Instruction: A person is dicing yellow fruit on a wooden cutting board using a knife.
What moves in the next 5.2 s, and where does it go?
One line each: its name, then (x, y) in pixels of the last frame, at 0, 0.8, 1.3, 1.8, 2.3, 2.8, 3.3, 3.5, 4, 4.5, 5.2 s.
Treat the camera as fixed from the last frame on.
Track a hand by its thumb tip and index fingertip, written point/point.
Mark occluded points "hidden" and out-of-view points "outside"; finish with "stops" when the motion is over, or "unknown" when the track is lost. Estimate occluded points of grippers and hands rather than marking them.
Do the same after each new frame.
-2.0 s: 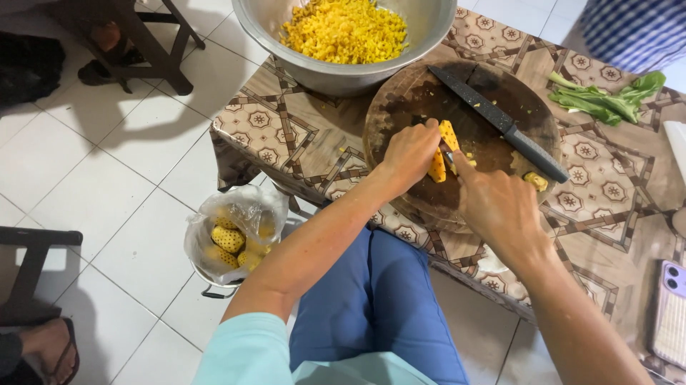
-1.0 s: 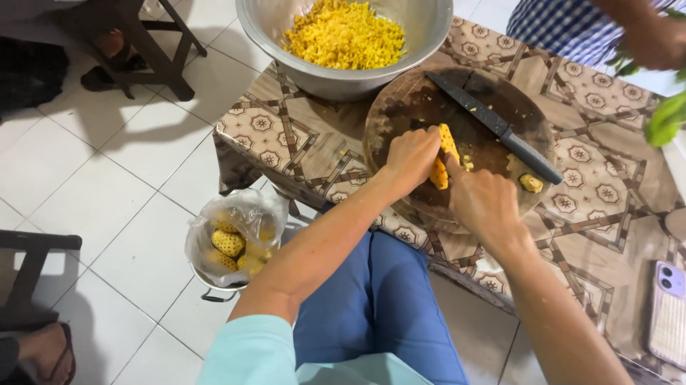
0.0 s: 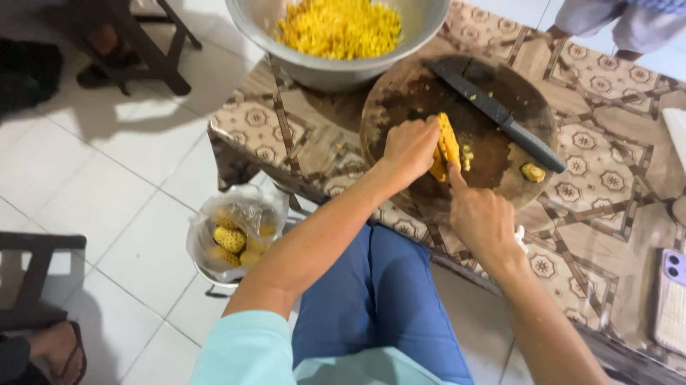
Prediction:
small kitchen knife: (448, 171) (455, 185) (456, 174) (445, 166) (445, 160) (446, 163) (446, 165) (446, 166) (459, 170) (469, 200) (470, 200)
thin pineapple slice: (437, 165) (437, 163) (435, 163) (435, 163) (439, 166) (441, 168) (444, 153) (443, 157) (451, 154) (452, 176) (454, 177)
left hand: (426, 158)/(428, 134) (425, 157)/(427, 133) (421, 154)/(425, 134) (419, 154)/(423, 140) (425, 148)/(428, 141) (429, 149)/(429, 142) (430, 153)/(430, 138) (429, 162)/(427, 141) (444, 149)/(450, 142) (456, 166)/(450, 155) (456, 168)/(450, 155)
right hand: (453, 197)/(447, 172) (462, 237)/(456, 196) (473, 210)/(462, 182) (460, 201)/(449, 173) (458, 199)/(449, 174) (456, 197)/(449, 174) (460, 206)/(449, 174) (463, 210)/(454, 176) (464, 205)/(458, 173) (474, 223)/(485, 237) (471, 219)/(482, 233)

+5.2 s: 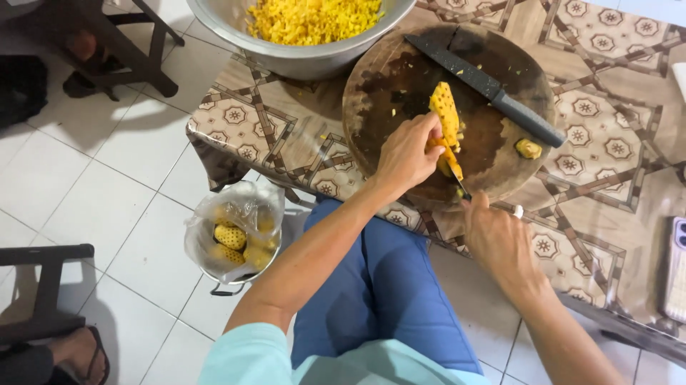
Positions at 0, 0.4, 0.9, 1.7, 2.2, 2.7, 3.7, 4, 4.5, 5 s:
small kitchen knife: (461, 186) (462, 180) (461, 170) (448, 172) (450, 171) (442, 167) (432, 166) (434, 161) stops
thin pineapple slice: (443, 163) (439, 162) (413, 148) (407, 149) (405, 150) (420, 147) stops
left hand: (444, 152)/(437, 140) (436, 164)/(436, 151) (409, 140)/(404, 133) (392, 151)/(399, 148) (408, 150)/(399, 136) (414, 156)/(415, 151) (407, 162)/(415, 142) (404, 168)/(410, 146) (403, 163)/(410, 141) (402, 164)/(408, 138)
right hand: (462, 206)/(476, 219) (470, 199)/(472, 215) (468, 205)/(479, 217) (465, 206)/(466, 205) (474, 209)/(471, 190) (463, 216)/(452, 171) (456, 219)/(442, 173) (452, 201)/(446, 169) (448, 206)/(436, 166) (460, 197)/(448, 163)

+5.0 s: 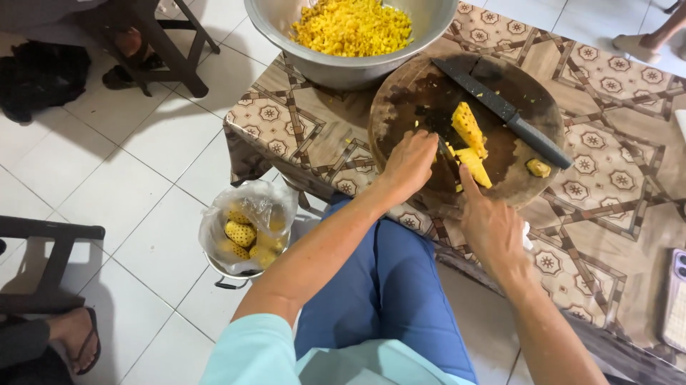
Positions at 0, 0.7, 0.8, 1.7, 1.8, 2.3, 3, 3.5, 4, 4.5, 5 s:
small kitchen knife: (452, 163) (452, 160) (449, 163) (439, 160) (441, 158) (429, 162) (432, 158) (430, 163) (451, 145) (425, 175) (431, 164)
thin pineapple slice: (438, 158) (433, 159) (433, 159) (433, 152) (433, 151) (427, 155) (426, 148) (424, 149) (431, 153) (405, 143) (410, 143)
left hand: (421, 171)/(429, 147) (416, 170)/(424, 152) (419, 171)/(424, 153) (419, 172)/(422, 155) (413, 171)/(419, 154) (412, 170)/(417, 156) (409, 172)/(411, 157) (409, 173)/(411, 154) (422, 158)/(427, 153) (410, 135)/(408, 139) (403, 150)/(404, 151)
right hand: (475, 199)/(465, 169) (470, 197)/(463, 167) (470, 198)/(460, 166) (453, 197)/(444, 164) (456, 191)/(449, 163) (444, 204)/(433, 166) (453, 187)/(441, 158) (447, 194)/(435, 163) (471, 187)/(460, 155) (450, 206)/(438, 186) (455, 198)/(443, 172)

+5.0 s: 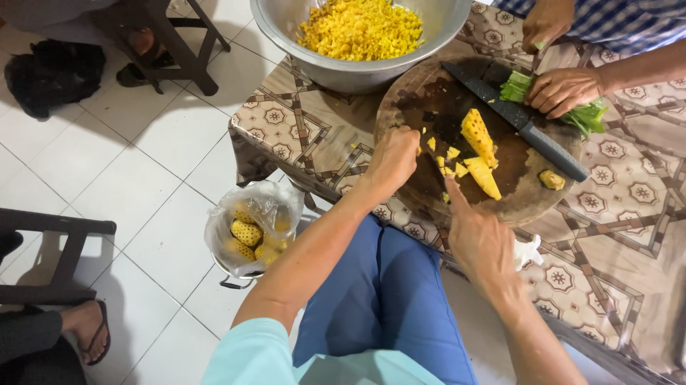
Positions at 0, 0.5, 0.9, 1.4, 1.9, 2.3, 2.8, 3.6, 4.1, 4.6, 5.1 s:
small kitchen knife: (438, 174) (427, 162) (446, 168) (459, 174) (449, 184) (455, 177) (464, 183) (447, 188) (449, 190) (471, 172) (468, 177)
thin pineapple slice: (418, 150) (422, 147) (425, 144) (429, 162) hidden hidden hidden hidden hidden hidden hidden
left hand: (410, 157)/(412, 158) (411, 162)/(415, 152) (409, 155)/(419, 152) (424, 165)/(425, 168) (423, 168)/(428, 163) (425, 164)/(432, 160) (428, 181)/(432, 178) (417, 183)/(425, 176) (416, 183)/(425, 174) (434, 176)/(450, 167) (435, 175)/(433, 176)
right hand: (463, 211)/(451, 183) (441, 204)/(432, 168) (469, 209)/(461, 180) (489, 219)/(479, 189) (471, 233)/(460, 196) (470, 216)/(462, 183) (492, 228)/(478, 194) (468, 232)/(456, 196) (467, 233)/(456, 200) (497, 214)/(484, 183) (498, 221)/(484, 189)

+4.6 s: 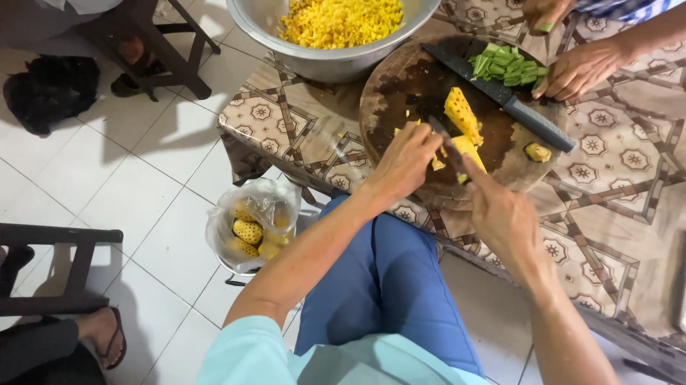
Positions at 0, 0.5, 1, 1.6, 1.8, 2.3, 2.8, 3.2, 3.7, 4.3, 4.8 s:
small kitchen knife: (450, 150) (447, 154) (434, 159) (426, 167) (424, 164) (426, 158) (449, 147) (421, 162) (418, 149) (457, 130) (449, 116)
left hand: (420, 158)/(434, 148) (420, 157)/(418, 158) (404, 163)/(400, 166) (404, 160)/(404, 162) (399, 158)/(407, 159) (398, 156)/(404, 151) (418, 167)/(421, 161) (401, 157)/(399, 159) (392, 151)/(398, 143) (418, 162)/(426, 152) (435, 146)/(434, 146)
right hand: (478, 189)/(465, 159) (479, 195)/(465, 165) (461, 198)/(451, 169) (454, 209)/(440, 180) (442, 197)/(430, 168) (450, 190)/(437, 164) (478, 186)/(463, 157) (452, 194)/(435, 166) (442, 180)/(430, 155) (477, 170)/(473, 134) (470, 161)/(466, 127)

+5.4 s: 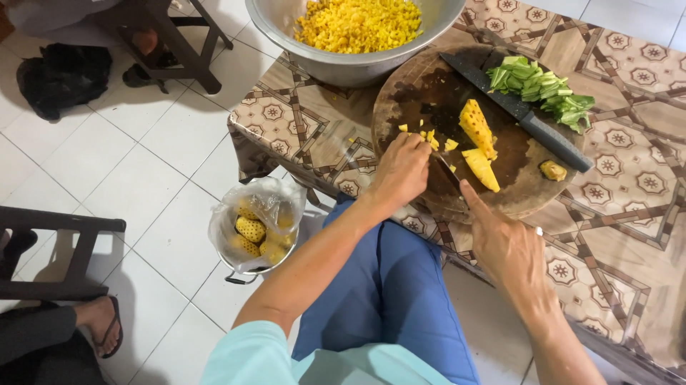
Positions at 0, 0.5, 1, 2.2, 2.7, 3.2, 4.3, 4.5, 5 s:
small kitchen knife: (448, 172) (439, 171) (439, 173) (476, 173) (467, 165) (421, 162) (463, 152) (459, 156) (431, 149)
pale yellow pineapple wedge: (481, 169) (481, 169) (481, 169) (481, 169) (481, 169) (499, 185) (434, 129) (419, 144) (419, 146)
left hand: (426, 165)/(425, 159) (419, 169)/(423, 163) (409, 168)/(418, 161) (444, 150)/(450, 149) (440, 159)/(449, 148) (475, 193)/(495, 184) (418, 118)/(432, 106) (410, 133)/(423, 122) (423, 139)/(421, 142)
right hand: (480, 215)/(466, 189) (472, 213)/(448, 179) (470, 212)/(448, 179) (491, 220)/(486, 185) (481, 210)/(473, 170) (441, 224)/(434, 203) (473, 203)/(472, 171) (473, 196)/(469, 169) (456, 184)/(444, 161)

